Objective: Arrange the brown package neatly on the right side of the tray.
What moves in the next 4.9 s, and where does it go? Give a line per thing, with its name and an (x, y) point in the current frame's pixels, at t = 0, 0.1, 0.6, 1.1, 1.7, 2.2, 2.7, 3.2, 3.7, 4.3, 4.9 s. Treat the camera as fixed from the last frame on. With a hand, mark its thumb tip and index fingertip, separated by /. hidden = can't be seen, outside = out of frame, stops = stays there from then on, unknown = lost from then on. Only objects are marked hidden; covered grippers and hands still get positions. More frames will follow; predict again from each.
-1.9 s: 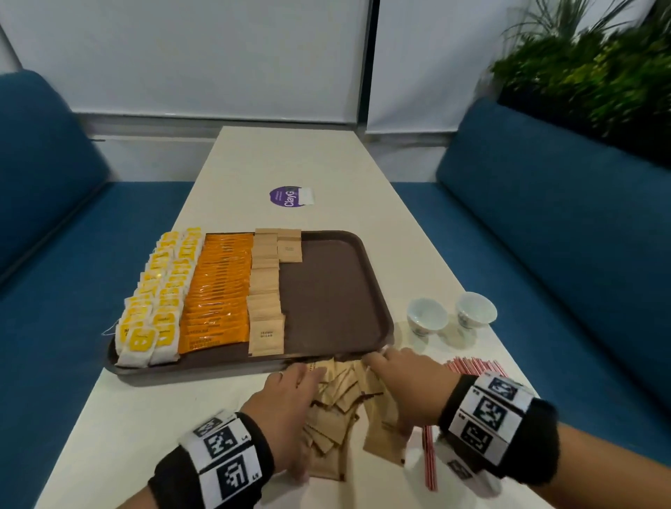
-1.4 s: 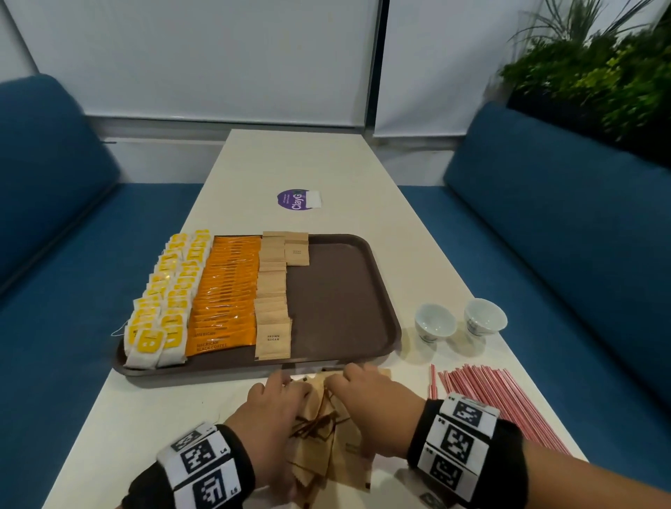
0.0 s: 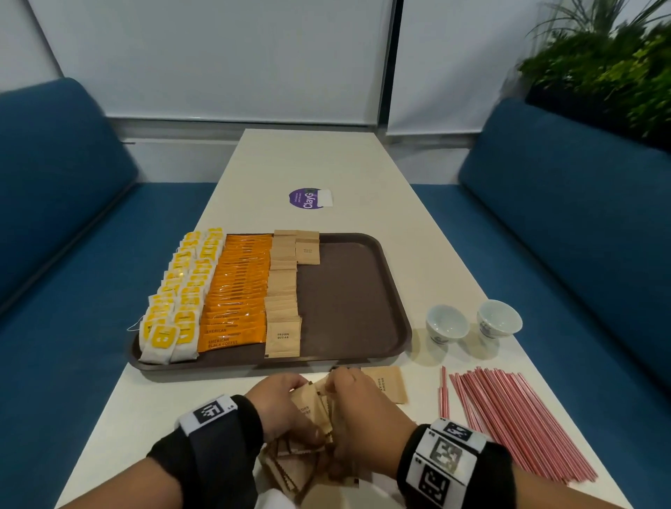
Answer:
bunch of brown sugar packets: (309, 425) (311, 421) (308, 382) (297, 360) (281, 330) (278, 348) (281, 356) (276, 343) (270, 329) (263, 314) (260, 311)
brown sugar packet: hidden hidden hidden hidden hidden (334, 325) (309, 329) (344, 272) (320, 257) (310, 257) (296, 248)
left hand: (320, 442)/(316, 397) (324, 445)/(318, 396) (318, 410)/(309, 362) (316, 365)/(309, 332) (290, 328)/(287, 305) (289, 342)/(287, 320) (318, 368)/(315, 330) (294, 352)/(294, 320) unknown
right hand: (326, 458)/(321, 390) (325, 455)/(323, 391) (332, 378)/(333, 359) (312, 331)/(300, 318) (294, 376)/(309, 335) (339, 334)/(337, 318) (310, 343)/(308, 343) (348, 276)/(346, 277) (322, 243)/(319, 241) (316, 245)/(318, 241) (272, 306)/(278, 297)

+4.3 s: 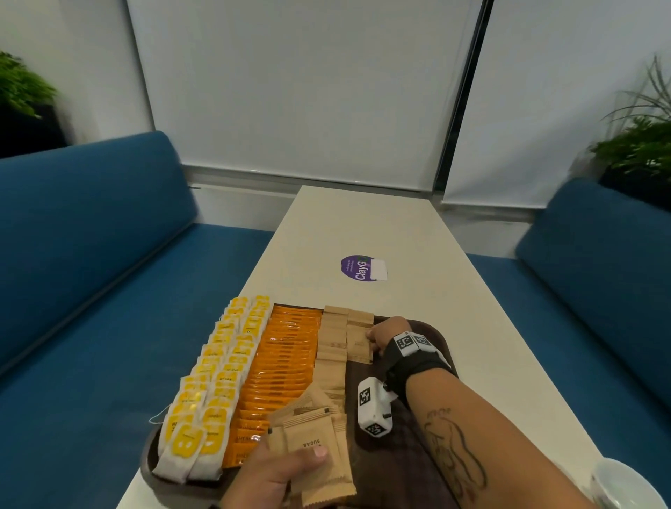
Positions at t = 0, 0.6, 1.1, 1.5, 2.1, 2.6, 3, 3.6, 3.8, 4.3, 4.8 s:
bunch of brown sugar packets: (310, 443) (307, 439) (300, 436) (291, 435) (293, 424) (288, 423) (293, 427) (298, 420) (301, 429) (288, 423) (294, 426)
brown sugar packet: hidden (317, 444) (326, 465) (322, 435) (373, 345) (368, 354) (361, 355) (359, 365) stops
brown sugar packet: hidden hidden hidden hidden hidden hidden hidden hidden (316, 457) (325, 450) (333, 403)
left hand: (333, 466)/(331, 417) (334, 450)/(325, 401) (330, 453)/(334, 416) (333, 466)/(321, 406) (314, 435)/(304, 397) (311, 437)/(302, 398) (315, 442)/(305, 398) (317, 428)/(307, 390) (318, 430)/(317, 396) (314, 435)/(301, 399) (324, 445)/(304, 394)
right hand: (370, 331)/(371, 324) (323, 435)/(331, 422) (330, 429)/(335, 438) (319, 456)/(321, 446) (386, 345)/(379, 344) (371, 340)/(370, 339) (362, 346)/(368, 341) (333, 406)/(350, 395) (333, 468)/(348, 435) (332, 452)/(345, 440) (348, 396)/(351, 405)

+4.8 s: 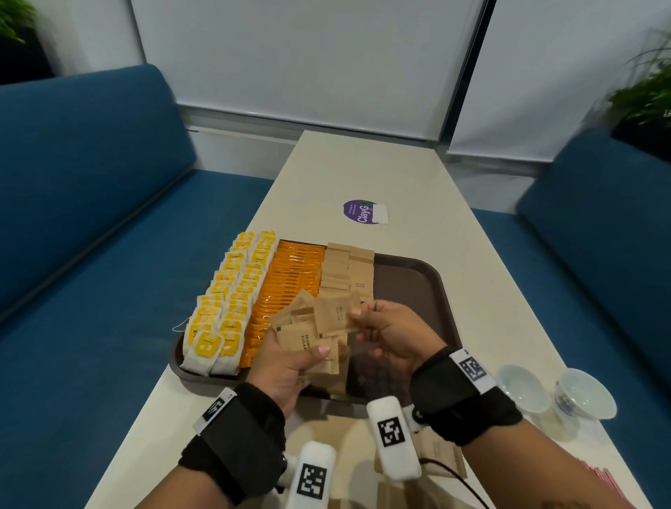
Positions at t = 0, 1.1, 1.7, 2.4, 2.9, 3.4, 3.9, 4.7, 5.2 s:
bunch of brown sugar packets: (302, 334) (304, 337) (308, 339) (305, 343) (305, 342) (301, 338) (303, 337) (314, 347) (314, 332)
brown sugar packet: (338, 314) (362, 295) (362, 297) (362, 297) (362, 297) hidden hidden hidden hidden
brown sugar packet: hidden (304, 342) (310, 342) (306, 336) (327, 327) (373, 297) (361, 303) stops
brown sugar packet: hidden hidden hidden hidden hidden hidden hidden (320, 355) (341, 341)
left hand: (328, 348)/(310, 309) (324, 349)/(309, 318) (328, 340)/(321, 318) (329, 348)/(323, 320) (337, 369)/(329, 321) (322, 354)/(311, 319) (321, 354)/(309, 320) (330, 349)/(320, 319) (331, 342)/(322, 309)
right hand: (350, 311)/(353, 317) (369, 280)/(372, 270) (323, 368)/(339, 345) (327, 352)/(332, 354) (345, 323)/(347, 328) (381, 283)/(378, 281) (364, 289)/(365, 295) (328, 352)/(338, 358) (345, 334)/(346, 335)

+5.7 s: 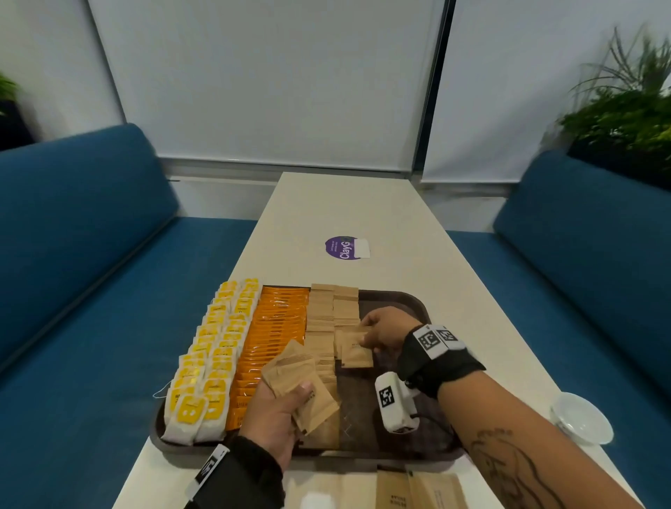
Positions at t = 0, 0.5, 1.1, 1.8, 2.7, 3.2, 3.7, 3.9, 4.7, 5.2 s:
bunch of brown sugar packets: (299, 381) (293, 383) (289, 393) (279, 402) (286, 401) (296, 405) (287, 389) (287, 393) (285, 398) (289, 390)
brown sugar packet: hidden hidden (310, 425) (351, 385) (349, 360) (346, 363) (346, 363) hidden hidden hidden
brown sugar packet: hidden hidden hidden (284, 419) (291, 419) (308, 428) (317, 429) (355, 380) (350, 368) (349, 364)
brown sugar packet: hidden hidden hidden hidden hidden hidden hidden (294, 405) (294, 411) (315, 416)
left hand: (309, 382)/(301, 351) (306, 384)/(298, 354) (300, 387)/(299, 364) (286, 398)/(283, 373) (294, 404)/(290, 372) (315, 414)/(304, 375) (292, 394)/(296, 372) (287, 393)/(286, 369) (288, 400)/(286, 379) (308, 406)/(301, 371)
right hand: (360, 342)/(355, 333) (348, 340)/(356, 339) (306, 426)/(321, 398) (358, 386)/(359, 379) (360, 358)/(363, 364) (320, 412)/(334, 391) (331, 428)/(340, 404) (368, 380)/(368, 373) (359, 367)/(360, 371) (328, 402)/(341, 384)

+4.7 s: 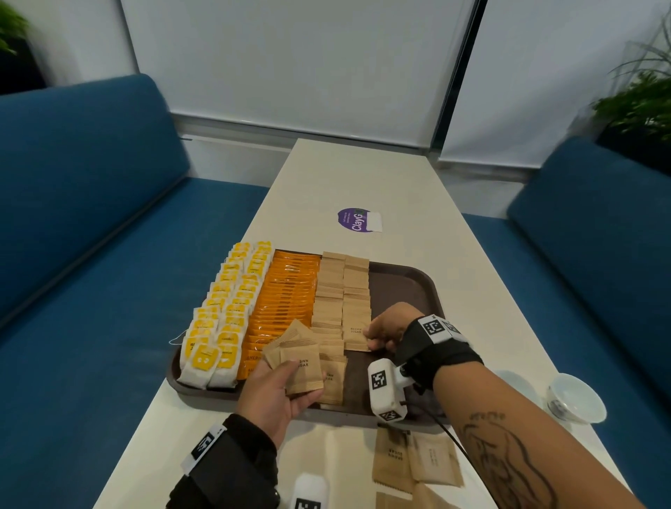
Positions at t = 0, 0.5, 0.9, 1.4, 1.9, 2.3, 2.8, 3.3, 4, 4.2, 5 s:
bunch of brown sugar packets: (295, 355) (300, 347) (304, 353) (298, 353) (296, 354) (297, 357) (308, 362) (304, 362) (292, 357) (291, 355) (298, 363)
brown sugar packet: (303, 367) (323, 373) (329, 383) (354, 334) (367, 330) (359, 344) hidden hidden hidden hidden hidden
brown sugar packet: hidden hidden hidden hidden hidden hidden (317, 371) (335, 388) (368, 340) (361, 352) hidden
brown sugar packet: hidden hidden hidden hidden hidden hidden hidden hidden (303, 355) (302, 353) (318, 367)
left hand: (298, 357)/(296, 338) (317, 364)/(311, 332) (311, 359)/(314, 337) (303, 356)/(300, 338) (301, 358)/(296, 340) (303, 361)/(299, 341) (319, 371)/(311, 339) (315, 354)/(320, 343) (292, 353)/(294, 341) (293, 352)/(293, 339) (312, 362)/(306, 339)
right hand: (366, 334)/(367, 337) (337, 361)/(350, 346) (344, 377)/(354, 367) (366, 328)/(367, 332) (376, 319)/(379, 324) (367, 333)/(371, 340) (340, 354)/(350, 338) (346, 391)/(358, 366) (379, 339)/(382, 325) (370, 350)/(372, 338) (331, 369)/(343, 369)

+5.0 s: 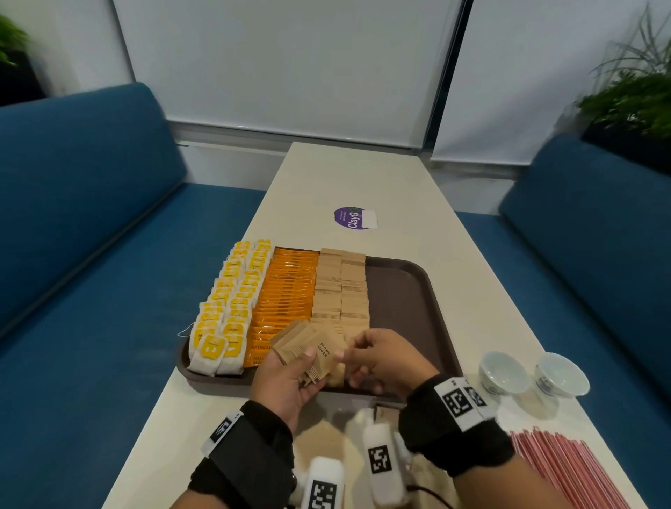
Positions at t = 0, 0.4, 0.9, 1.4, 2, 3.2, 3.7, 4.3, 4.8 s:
bunch of brown sugar packets: (301, 348) (300, 352) (301, 346) (301, 349) (303, 348) (298, 355) (297, 352) (301, 359) (295, 362)
brown sugar packet: (320, 352) (341, 354) (367, 346) (360, 350) hidden hidden hidden hidden hidden
brown sugar packet: hidden hidden hidden hidden (325, 363) (364, 351) (358, 354) (360, 348) hidden
brown sugar packet: hidden hidden hidden hidden hidden (316, 358) (318, 356) (337, 374) (365, 354)
left hand: (313, 346)/(307, 326) (315, 353)/(310, 334) (308, 343)/(305, 327) (310, 347)/(306, 327) (333, 359)/(325, 325) (303, 361)/(300, 339) (306, 360)/(301, 336) (313, 364)/(317, 345) (301, 374)/(306, 353)
right hand: (332, 352)/(343, 352) (349, 354)/(357, 350) (374, 336)/(368, 327) (363, 338)/(367, 331) (340, 343)/(350, 337) (370, 352)/(374, 355) (365, 353)/(368, 354) (342, 378)/(350, 377) (372, 349)/(372, 349)

